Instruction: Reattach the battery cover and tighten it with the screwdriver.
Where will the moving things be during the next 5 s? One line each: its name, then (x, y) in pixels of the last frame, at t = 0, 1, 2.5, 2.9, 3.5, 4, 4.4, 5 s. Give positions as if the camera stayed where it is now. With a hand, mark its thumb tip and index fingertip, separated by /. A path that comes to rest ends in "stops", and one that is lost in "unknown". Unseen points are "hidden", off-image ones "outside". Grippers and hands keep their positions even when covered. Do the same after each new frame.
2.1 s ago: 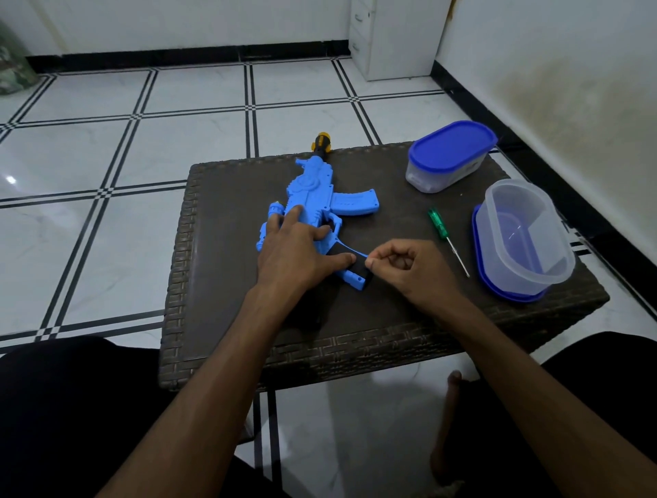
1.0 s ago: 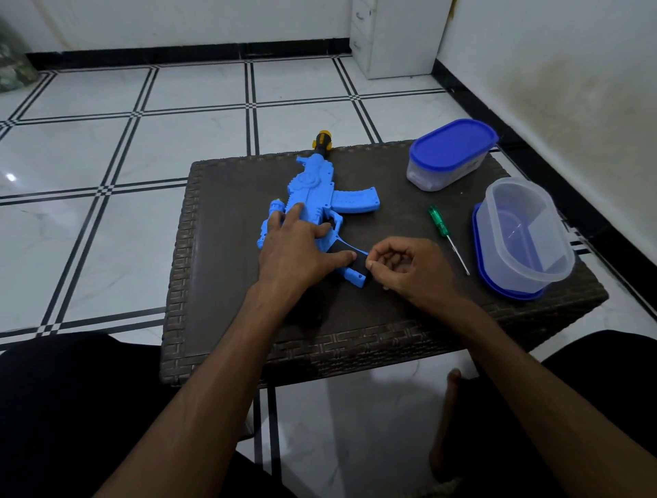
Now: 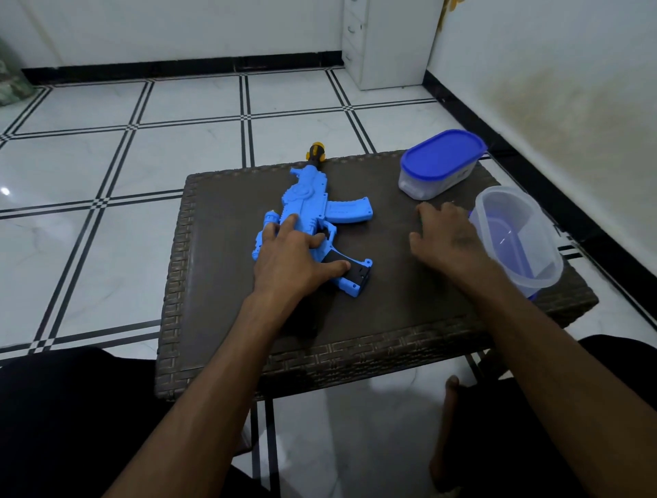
green-handled screwdriver: hidden (381, 221) (370, 231) (368, 234) (368, 237) (370, 239) (369, 237) (368, 234)
right hand: (413, 235)/(421, 211) (380, 210)/(379, 179) (360, 226)/(353, 196) (357, 214)/(344, 188) (355, 218)/(348, 203) (352, 218)/(348, 206) (357, 213)/(351, 215) (358, 210)/(344, 185)

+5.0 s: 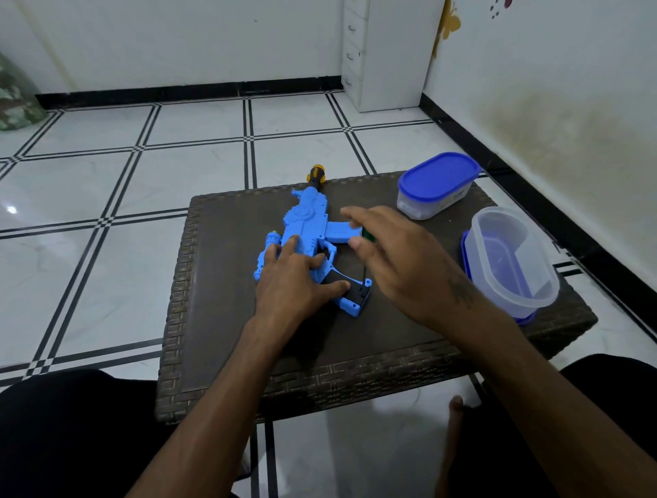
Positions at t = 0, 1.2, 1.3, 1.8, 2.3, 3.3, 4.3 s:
right hand: (357, 233)/(343, 208) (359, 240)/(339, 227) (351, 242)/(347, 240) (357, 236)/(348, 235) (356, 239)/(348, 239) (353, 252)/(359, 238) (354, 231)/(367, 237)

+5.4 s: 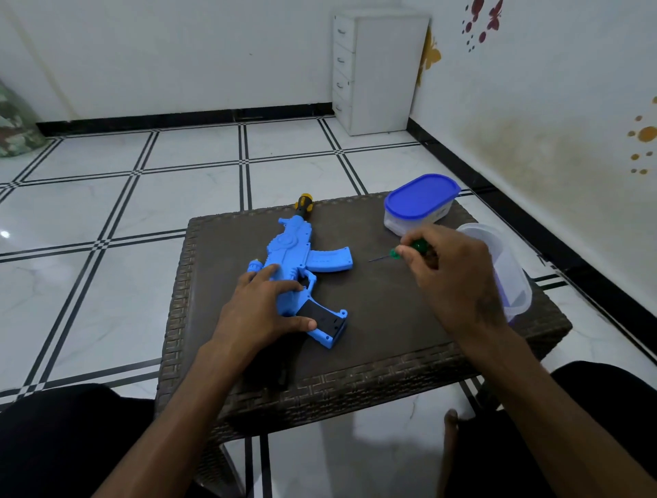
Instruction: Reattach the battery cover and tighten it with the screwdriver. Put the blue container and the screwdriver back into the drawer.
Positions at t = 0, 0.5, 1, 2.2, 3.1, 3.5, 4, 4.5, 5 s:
green-handled screwdriver: (400, 253) (394, 283) (399, 299) stops
clear oval plastic container: (503, 270) (503, 270) (495, 270) (468, 274) (468, 277) (464, 273) (467, 272) (461, 260) (458, 256)
blue oval lid: (477, 289) (477, 289) (477, 289) (527, 258) (469, 260) (467, 261) (470, 261) (462, 254) (458, 250)
blue toy gun: (287, 269) (286, 273) (282, 282) stops
left hand: (316, 325)/(303, 284) (317, 290)/(309, 271) (456, 241)/(438, 268) (446, 265)/(433, 276) (447, 229)/(442, 231) (443, 239)/(436, 240) (433, 227)/(432, 242) (409, 179)/(393, 202) (409, 199)/(389, 201)
right hand: (399, 249)/(404, 242) (398, 290)/(396, 288) (512, 229)/(498, 225) (526, 257)/(527, 258) (443, 266)/(474, 233) (442, 267)/(471, 236) (445, 256)/(477, 233) (455, 239)/(483, 253) (453, 232)/(458, 238)

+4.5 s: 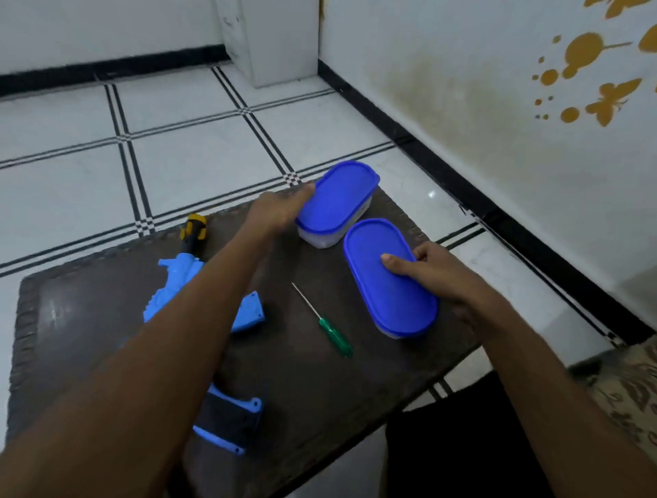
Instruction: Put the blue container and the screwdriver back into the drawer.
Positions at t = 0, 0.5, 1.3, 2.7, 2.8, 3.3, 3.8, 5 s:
green-handled screwdriver: (325, 324) (325, 324) hidden (352, 275) (349, 280) (347, 330) (344, 311) hidden
closed plastic container with blue lid: (337, 202) (328, 200) (153, 243) (173, 284) (170, 285) (182, 248) (142, 215) hidden
clear oval plastic container: (389, 281) (387, 274) (316, 379) (306, 373) (306, 373) (303, 366) (294, 345) hidden
blue oval lid: (389, 276) (385, 267) (313, 379) (306, 364) (306, 364) (303, 362) (293, 340) hidden
left hand: (317, 183)/(304, 213) (322, 206)/(298, 211) (163, 261)/(143, 282) (165, 307)/(152, 298) (162, 307)/(154, 301) (165, 268)/(160, 260) (116, 228)/(123, 239) unknown
right hand: (380, 256)/(411, 267) (377, 245)/(383, 248) (288, 353)/(325, 364) (369, 288)/(364, 291) (343, 298)/(346, 310) (281, 329)/(315, 347) (282, 310)/(300, 331) unknown

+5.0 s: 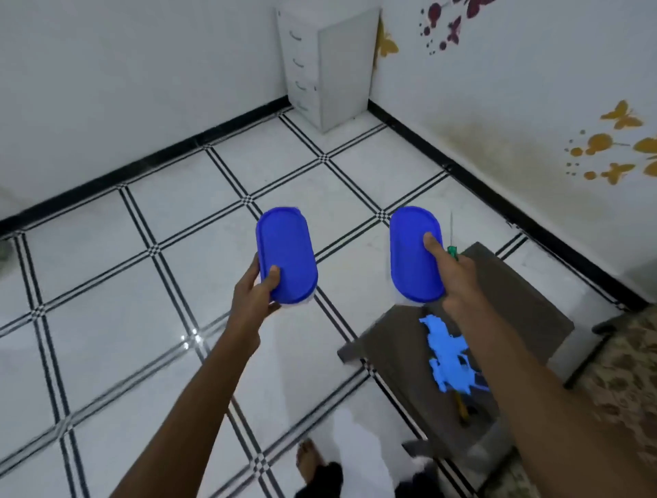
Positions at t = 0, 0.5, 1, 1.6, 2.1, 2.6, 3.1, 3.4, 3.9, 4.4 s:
green-handled screwdriver: (452, 246) (326, 132) (269, 29) outside (272, 6) (287, 30) (284, 36) (268, 43) (257, 24) (292, 22)
closed plastic container with blue lid: (286, 255) (179, 150) (166, 40) outside outside (254, 24) (252, 26) (238, 24) (231, 7) (269, 13)
clear oval plastic container: (417, 257) (301, 153) (252, 50) outside (263, 18) (281, 41) (278, 45) (261, 51) (246, 31) (281, 30)
blue oval lid: (417, 254) (301, 148) (252, 47) outside (263, 17) (281, 40) (278, 45) (261, 51) (246, 31) (283, 28)
white drawer with metal handle: (298, 38) (298, 38) (298, 38) (298, 38) (298, 38) (296, 35) (294, 40) (279, 46) (263, 27) (261, 27)
left hand: (278, 265)/(267, 249) (168, 152)/(166, 144) (156, 39)/(156, 38) outside outside (249, 22)/(250, 24) (245, 24)/(247, 25) (231, 20)/(234, 22) (224, 4)/(228, 4) (265, 8)/(269, 11)
right hand: (425, 235)/(426, 256) (300, 126)/(312, 149) (251, 29)/(260, 50) outside (266, 9)/(271, 12) (279, 34)/(289, 36) (278, 38)/(286, 41) (261, 44)/(269, 47) (248, 24)/(257, 29) (286, 22)/(288, 28)

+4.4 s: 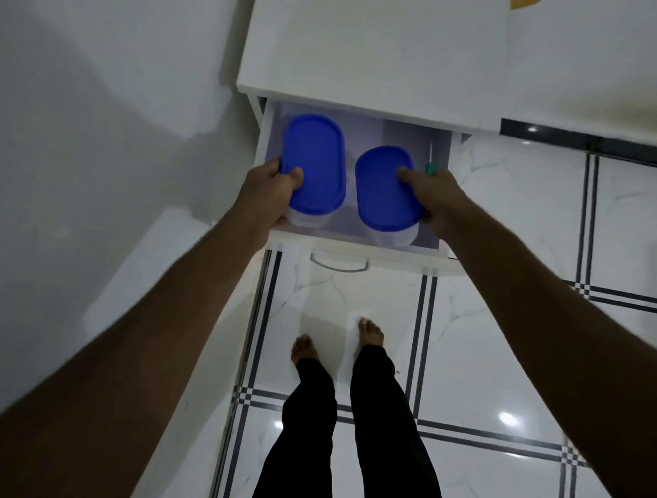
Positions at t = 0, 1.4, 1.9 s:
green-handled screwdriver: (430, 165) (413, 197) (413, 197)
white drawer with metal handle: (347, 246) (345, 243) (358, 167)
left hand: (301, 172)/(301, 161) (312, 263)/(314, 247) (334, 181)/(331, 169)
right hand: (399, 171)/(405, 177) (370, 279)/(372, 265) (385, 204)/(382, 188)

